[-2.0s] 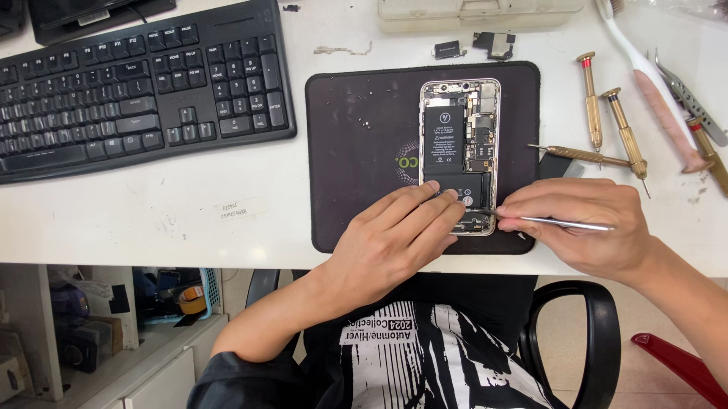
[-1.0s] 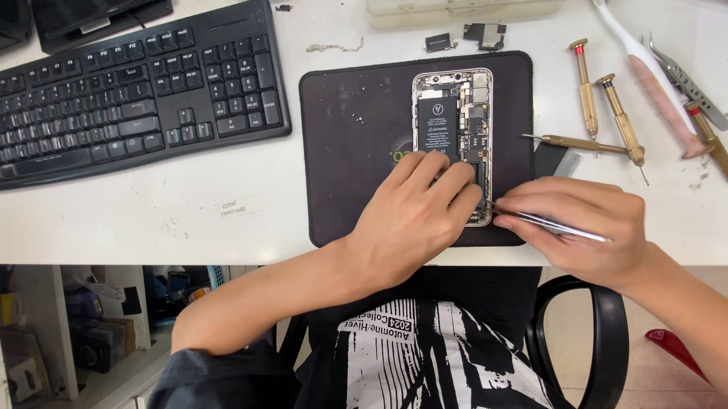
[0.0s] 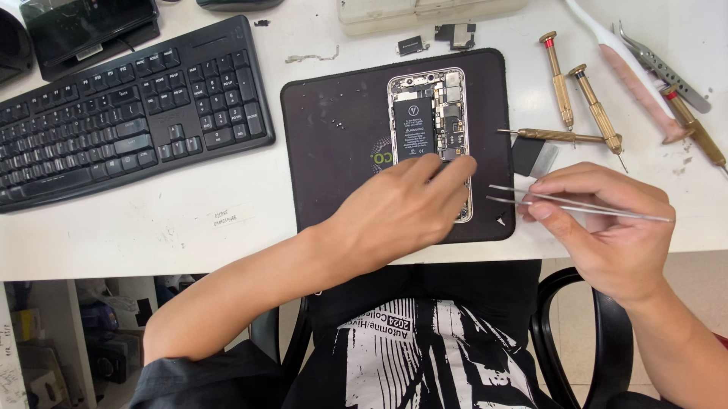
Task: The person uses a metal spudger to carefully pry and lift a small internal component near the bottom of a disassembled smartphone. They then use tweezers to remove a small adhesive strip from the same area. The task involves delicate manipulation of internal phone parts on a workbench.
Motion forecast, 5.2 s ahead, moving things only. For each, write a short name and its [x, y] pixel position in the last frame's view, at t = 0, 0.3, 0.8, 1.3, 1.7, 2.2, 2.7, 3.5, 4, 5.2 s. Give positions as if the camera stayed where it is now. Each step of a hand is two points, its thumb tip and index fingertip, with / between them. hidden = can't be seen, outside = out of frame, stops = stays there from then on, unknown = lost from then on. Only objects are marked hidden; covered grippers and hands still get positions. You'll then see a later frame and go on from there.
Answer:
curved metal tweezers: [578, 207] [540, 222] [517, 226] [516, 236] [514, 237] [512, 234] [506, 227] [519, 236] [512, 238] [518, 241]
left hand: [433, 202]/[432, 192] [436, 233]/[438, 194] [432, 233]/[437, 200] [425, 230]/[432, 201] [426, 231]/[434, 200] [425, 230]/[432, 201] [422, 229]/[431, 202] [415, 229]/[436, 200] [418, 229]/[435, 201] [422, 229]/[434, 203]
right hand: [533, 206]/[533, 192] [502, 219]/[509, 195] [483, 225]/[481, 207] [484, 229]/[482, 211] [481, 229]/[483, 212] [478, 227]/[481, 211] [478, 223]/[476, 209] [484, 228]/[488, 210] [486, 226]/[479, 211] [486, 229]/[483, 208]

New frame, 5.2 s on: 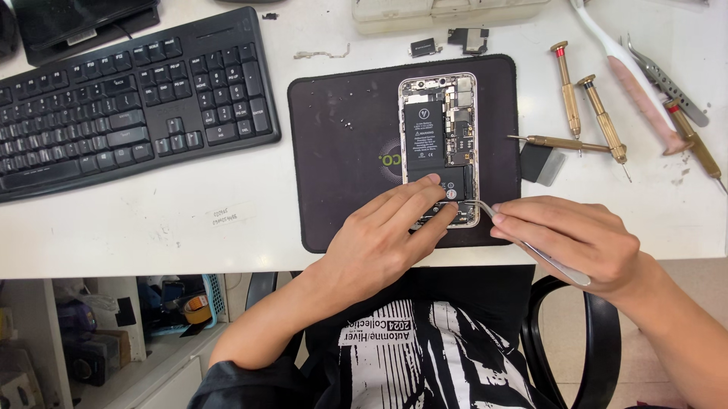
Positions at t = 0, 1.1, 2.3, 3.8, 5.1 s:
curved metal tweezers: [531, 248] [525, 248] [535, 228] [526, 199] [518, 250]
left hand: [434, 234]/[448, 208] [435, 237]/[447, 208] [436, 241]/[450, 210] [451, 222]/[441, 212] [437, 241]/[440, 210]
right hand: [498, 235]/[497, 215] [497, 235]/[492, 218] [498, 225]/[497, 211] [510, 219]/[511, 230] [486, 240]/[481, 222]

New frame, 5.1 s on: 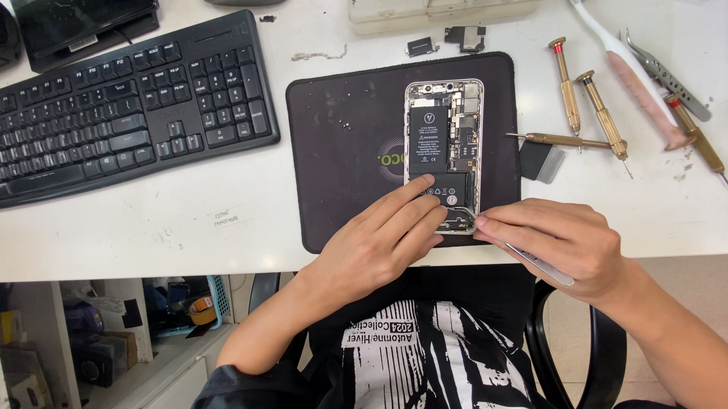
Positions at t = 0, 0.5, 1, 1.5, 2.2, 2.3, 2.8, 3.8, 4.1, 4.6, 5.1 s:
curved metal tweezers: [518, 250] [519, 244] [526, 197] [526, 184] [533, 167] [528, 167] [530, 170] [527, 155] [535, 170] [582, 168] [567, 206]
opened smartphone: [442, 157] [444, 158] [444, 163] [446, 163] [452, 164] [450, 165] [455, 168] [454, 166] [444, 163] [442, 159] [444, 157]
left hand: [436, 241]/[439, 210] [438, 240]/[440, 214] [451, 238]/[450, 208] [450, 218]/[441, 207] [445, 226]/[439, 204] [444, 227]/[441, 204] [446, 231]/[448, 210] [452, 253]/[453, 207] [454, 246]/[453, 211] stops
right hand: [486, 239]/[480, 222] [488, 237]/[481, 220] [494, 209]/[485, 206] [491, 201]/[484, 202] [523, 188]/[538, 147] [512, 184]/[524, 143] [472, 238]/[472, 216] [511, 197]/[529, 166] [527, 190]/[540, 156] [587, 184]/[582, 156] [536, 206]/[526, 195]

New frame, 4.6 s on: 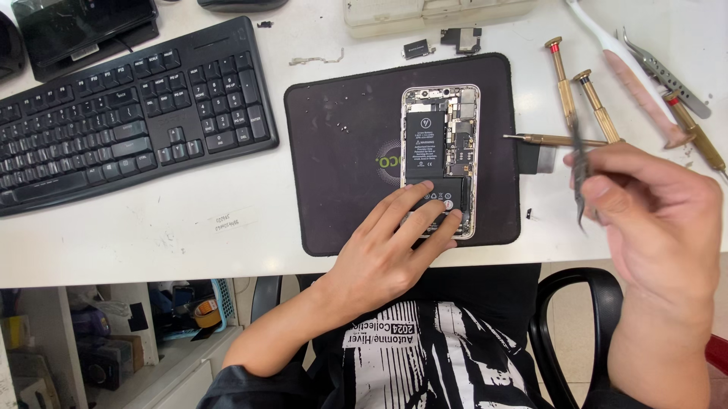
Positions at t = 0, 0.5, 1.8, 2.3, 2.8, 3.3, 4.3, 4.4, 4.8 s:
curved metal tweezers: [579, 168] [564, 206] [524, 253] [538, 252] [528, 255] [524, 257] [522, 259] [522, 258] [524, 253]
right hand: [584, 184]/[579, 156] [533, 207]/[524, 196] [499, 244]/[493, 226] [497, 241]/[499, 225] [496, 240]/[494, 224] [497, 245]/[491, 226] stops

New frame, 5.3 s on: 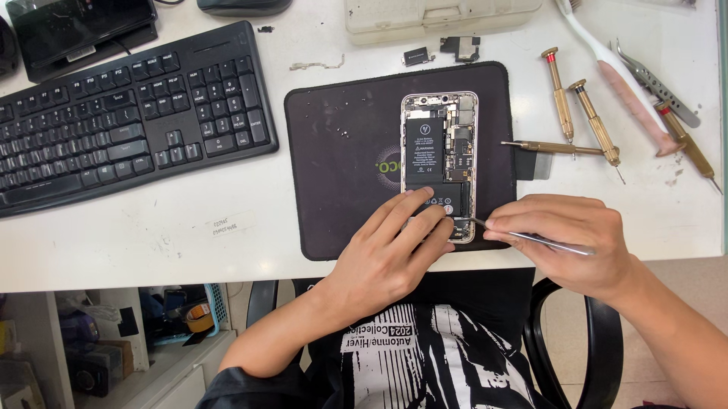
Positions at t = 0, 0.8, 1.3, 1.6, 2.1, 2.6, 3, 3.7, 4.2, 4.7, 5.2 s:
curved metal tweezers: [530, 236] [519, 262] [525, 242] [532, 239] [534, 222] [592, 193] [548, 186] [511, 167] stops
left hand: [449, 248]/[444, 221] [448, 248]/[442, 224] [449, 248]/[442, 223] [450, 251]/[449, 217] [447, 237]/[455, 215] [445, 238]/[452, 214] [445, 238]/[453, 217] [449, 221]/[448, 199] [456, 217]/[450, 204] [451, 247]/[445, 191] [449, 242]/[443, 192]
right hand: [493, 239]/[495, 226] [494, 246]/[488, 230] [493, 239]/[492, 227] [493, 235]/[493, 222] [500, 222]/[497, 213] [552, 191]/[554, 206] [515, 189]/[544, 149] [453, 240]/[458, 193] [452, 227]/[458, 200] [457, 218]/[459, 208] [459, 223]/[457, 210]

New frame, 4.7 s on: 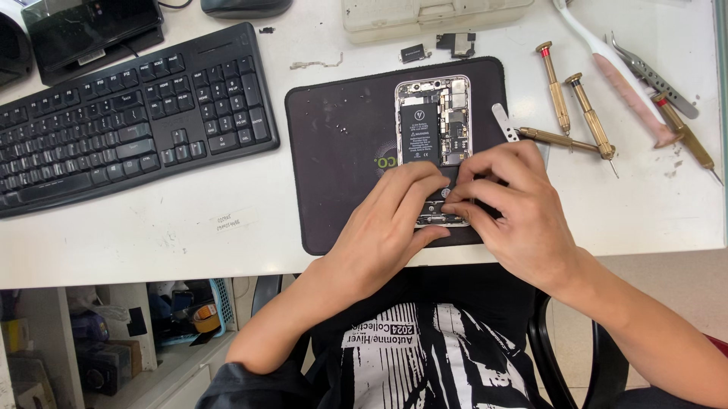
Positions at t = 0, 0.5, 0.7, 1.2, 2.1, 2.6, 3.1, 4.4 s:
left hand: [445, 234]/[438, 177] [444, 229]/[436, 178] [443, 229]/[436, 178] [444, 231]/[435, 183] [448, 231]/[440, 189] [452, 199]/[451, 189] [453, 199]/[453, 193] [445, 232]/[440, 166]
right hand: [452, 206]/[454, 196] [455, 211]/[452, 198] [457, 211]/[454, 198] [460, 210]/[459, 201] [453, 202]/[455, 190] [459, 205]/[460, 183] [453, 204]/[458, 181] [458, 216]/[453, 204]

